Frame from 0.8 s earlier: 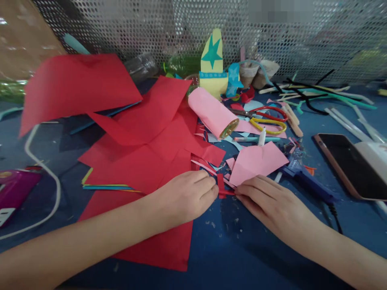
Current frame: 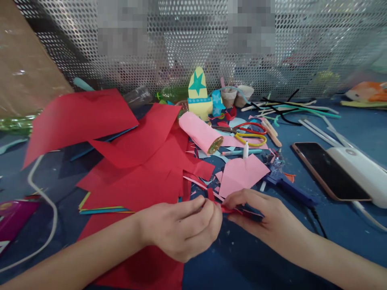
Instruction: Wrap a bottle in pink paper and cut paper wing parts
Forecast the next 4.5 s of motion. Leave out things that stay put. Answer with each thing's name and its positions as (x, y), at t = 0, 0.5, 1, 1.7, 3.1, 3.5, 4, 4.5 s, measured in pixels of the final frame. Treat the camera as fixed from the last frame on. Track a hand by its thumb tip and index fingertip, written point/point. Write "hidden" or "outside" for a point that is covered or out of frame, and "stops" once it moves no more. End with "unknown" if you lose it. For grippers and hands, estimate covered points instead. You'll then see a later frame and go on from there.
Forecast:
folded red paper strip: (227, 209) (227, 208) (226, 196) (227, 196) (221, 189) (222, 187) (226, 189) (206, 158)
left hand: (210, 238)/(219, 218) (210, 232)/(218, 218) (221, 203)/(215, 184) (233, 200)/(242, 197) (228, 190)/(229, 188) (223, 185)/(222, 184) (223, 192)/(228, 190) (205, 164)/(203, 158)
right hand: (233, 213)/(229, 213) (234, 211)/(231, 215) (242, 200)/(240, 207) (244, 201)/(245, 204) (240, 198)/(242, 199) (240, 193)/(241, 193) (240, 192)/(235, 190) (246, 187)/(241, 189)

